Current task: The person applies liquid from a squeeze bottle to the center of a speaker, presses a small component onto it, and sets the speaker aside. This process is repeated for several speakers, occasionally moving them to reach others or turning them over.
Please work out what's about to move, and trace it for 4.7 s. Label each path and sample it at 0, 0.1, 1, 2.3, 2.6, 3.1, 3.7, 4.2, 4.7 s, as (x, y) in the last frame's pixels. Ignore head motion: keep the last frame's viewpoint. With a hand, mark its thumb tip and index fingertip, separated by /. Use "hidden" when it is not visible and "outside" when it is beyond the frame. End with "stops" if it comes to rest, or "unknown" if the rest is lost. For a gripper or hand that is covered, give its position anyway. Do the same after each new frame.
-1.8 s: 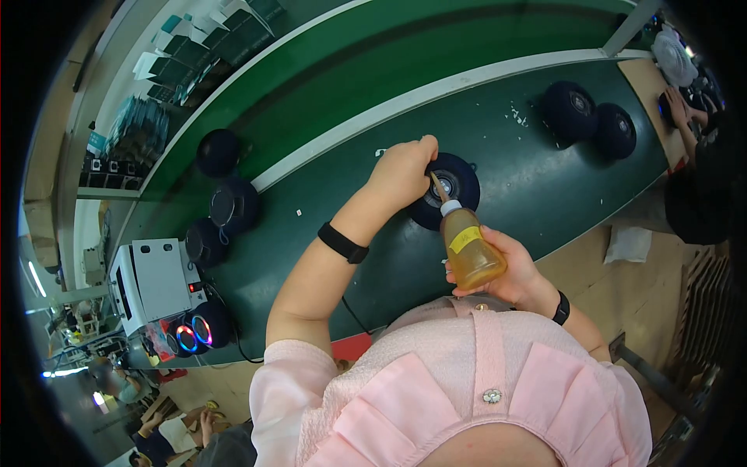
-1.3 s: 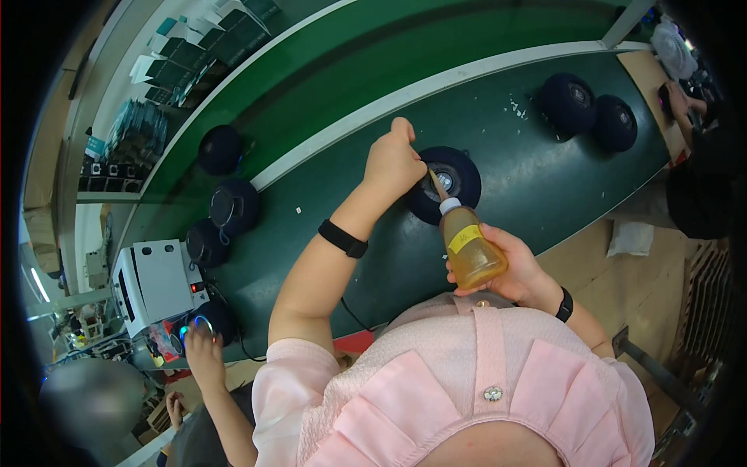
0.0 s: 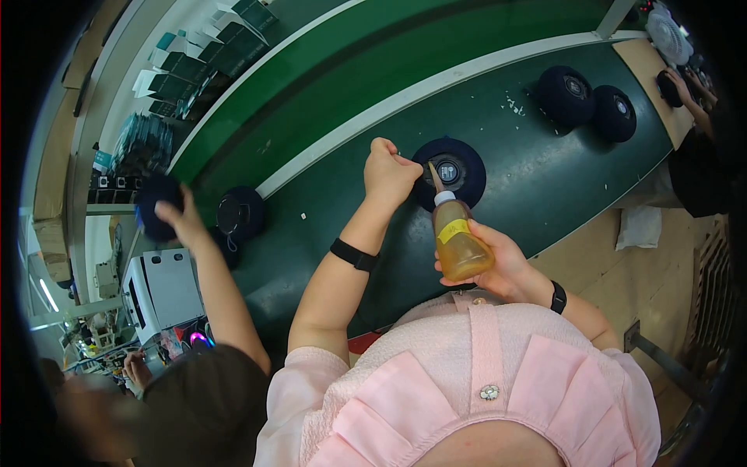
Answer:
squeeze bottle of amber glue: (459, 237) (462, 237) (465, 240) (457, 234) (462, 238) (470, 244) (475, 243) stops
left hand: (413, 167)/(394, 153) (413, 167)/(393, 153) (446, 156)/(454, 142) (422, 156)/(409, 138) (424, 159)/(407, 143) (423, 163)/(404, 148) (424, 138)/(415, 126) (448, 152)/(458, 139) (439, 161)/(428, 140)

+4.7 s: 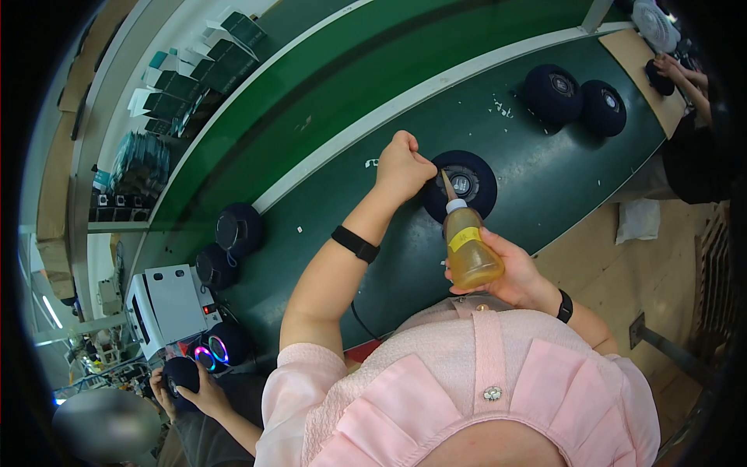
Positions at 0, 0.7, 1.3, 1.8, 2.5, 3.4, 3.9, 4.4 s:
squeeze bottle of amber glue: (469, 245) (467, 252) (476, 247) (509, 237) (577, 197) (471, 251) (436, 280) (447, 276)
round navy speaker: (460, 187) (460, 187) (460, 187) (460, 187) (506, 122) (520, 107) stops
left hand: (428, 169)/(415, 149) (428, 167)/(412, 152) (431, 169)/(416, 155) (423, 179)/(403, 170) (491, 148)/(449, 131) (292, 222)/(295, 227) (414, 221)/(408, 220) (471, 189)/(465, 181)
right hand: (485, 227)/(454, 241) (481, 234)/(454, 248) (493, 229)/(465, 241) (510, 249)/(511, 216) (560, 219)/(588, 174) (480, 274)/(465, 230) (456, 294)/(420, 257) (470, 290)/(430, 251)

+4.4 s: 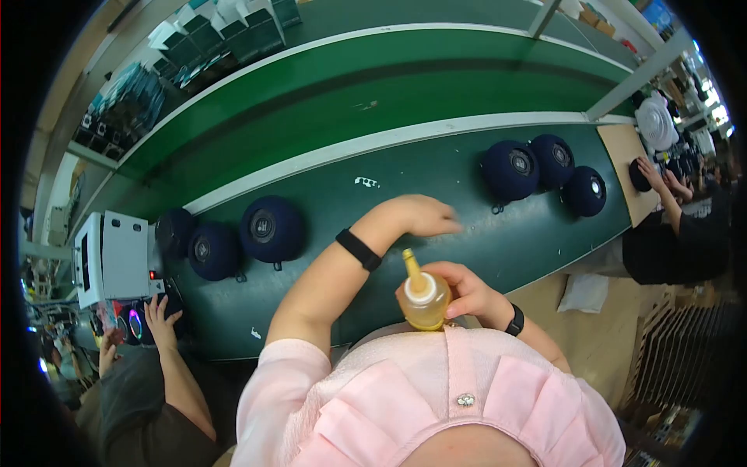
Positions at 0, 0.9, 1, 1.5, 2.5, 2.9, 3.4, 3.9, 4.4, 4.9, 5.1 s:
squeeze bottle of amber glue: (425, 300) (413, 273) (407, 277) (425, 274) (451, 272) (440, 265) (436, 258) (437, 262) (438, 252) stops
round navy speaker: (272, 229) (272, 229) (272, 229) (276, 228) (411, 205) stops
left hand: (455, 230)/(449, 222) (253, 276)/(257, 285) (243, 255)/(239, 261) (248, 212)/(249, 202) (381, 195)/(368, 183) (380, 196)/(368, 182) (378, 197)/(367, 182) (379, 196)/(368, 181) (382, 195)/(369, 183) (399, 170)/(393, 157) (405, 178)/(416, 165)
right hand: (445, 316)/(412, 275) (423, 293)/(416, 246) (418, 297)/(409, 251) (434, 296)/(428, 249) (472, 263)/(440, 256) (454, 252)/(433, 264) (449, 244)/(424, 257) (450, 246)/(426, 259) (453, 237)/(426, 249) stops

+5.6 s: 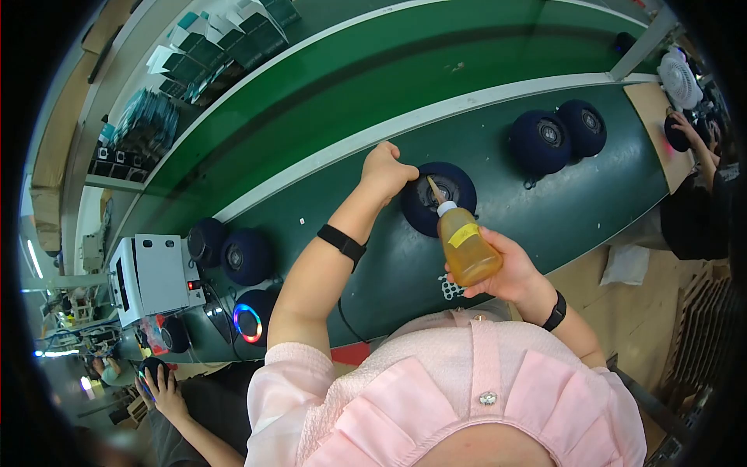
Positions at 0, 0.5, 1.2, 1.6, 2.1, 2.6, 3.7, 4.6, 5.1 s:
squeeze bottle of amber glue: (467, 244) (462, 247) (468, 251) (474, 244) (480, 243) (472, 243) (474, 246) (489, 245) (485, 241)
left hand: (412, 174)/(398, 160) (419, 181)/(403, 168) (419, 182)/(402, 170) (424, 184)/(409, 170) (445, 160)/(454, 149) (425, 173)/(407, 160) (427, 179)/(408, 168) (441, 160)/(439, 145) (431, 178)/(416, 163)
right hand: (485, 226)/(452, 238) (475, 232)/(448, 243) (482, 239)/(458, 250) (489, 233)/(464, 243) (499, 230)/(470, 240) (488, 228)/(459, 240) (492, 233)/(462, 241) (508, 231)/(474, 239) (506, 225)/(471, 235)

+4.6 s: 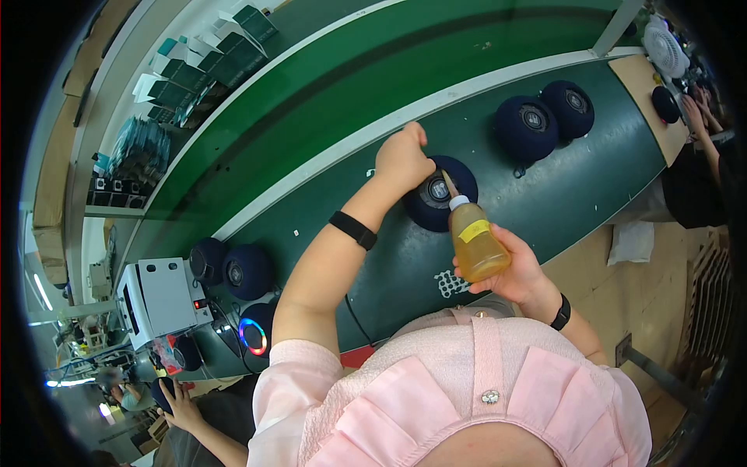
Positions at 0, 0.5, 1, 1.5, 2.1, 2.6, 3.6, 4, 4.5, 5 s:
squeeze bottle of amber glue: (476, 241) (472, 237) (464, 242) (467, 245) (476, 243) (484, 257) (541, 210) (606, 192) (550, 185) (462, 239)
round navy speaker: (441, 193) (441, 193) (441, 193) (441, 193) (441, 193) (441, 193) (525, 142) (591, 117) stops
round navy speaker with light ring: (165, 395) (165, 395) (165, 395) (165, 395) (165, 395) (165, 395) (165, 395) (165, 395) (245, 343) (217, 368)
left hand: (422, 159)/(419, 144) (414, 178)/(398, 165) (415, 178)/(398, 165) (418, 177)/(401, 165) (420, 178)/(403, 166) (413, 177)/(395, 170) (510, 175)/(508, 106) (603, 137)/(577, 93) (295, 270)/(276, 279) (326, 288)/(283, 288)
right hand: (495, 224)/(461, 236) (492, 219)/(457, 232) (479, 227)/(450, 238) (482, 231)/(454, 241) (494, 227)/(462, 238) (502, 245)/(476, 253) (550, 220)/(540, 188) (617, 204)/(601, 175) (575, 199)/(534, 157) (485, 250)/(446, 209)

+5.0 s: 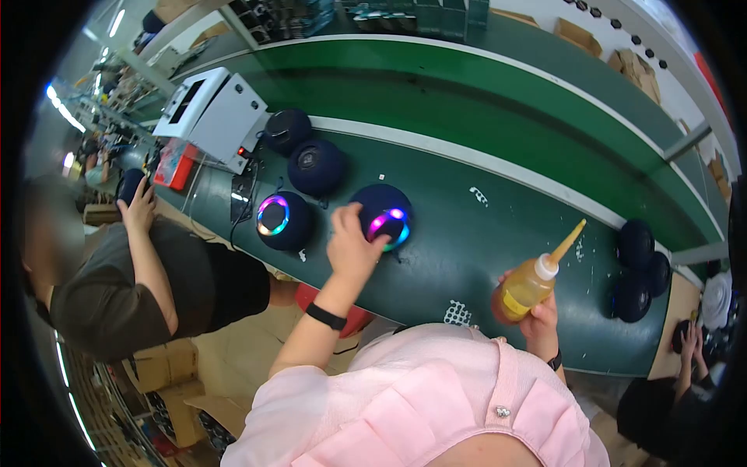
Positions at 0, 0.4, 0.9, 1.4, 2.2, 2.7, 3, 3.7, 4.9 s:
squeeze bottle of amber glue: (523, 290) (516, 299) (517, 304) (520, 324) (523, 319) (533, 324) (541, 326) hidden (611, 331)
round navy speaker with light ring: (381, 216) (423, 239) (485, 219) (513, 215) (524, 223) (554, 218) (551, 194) (610, 207) (651, 197)
left hand: (384, 237)/(357, 206) (405, 284)/(382, 240) (453, 274)/(438, 224) (449, 248)/(444, 215) (465, 258)/(458, 199) (476, 255)/(488, 194) (500, 207)/(488, 170) (567, 186)/(539, 170) (589, 218)/(594, 172)
right hand: (535, 308)/(526, 263) (527, 316)/(519, 273) (535, 316)/(517, 280) (539, 334)/(514, 301) (541, 328)/(520, 296) (549, 335)/(530, 302) (556, 338)/(538, 304) unknown

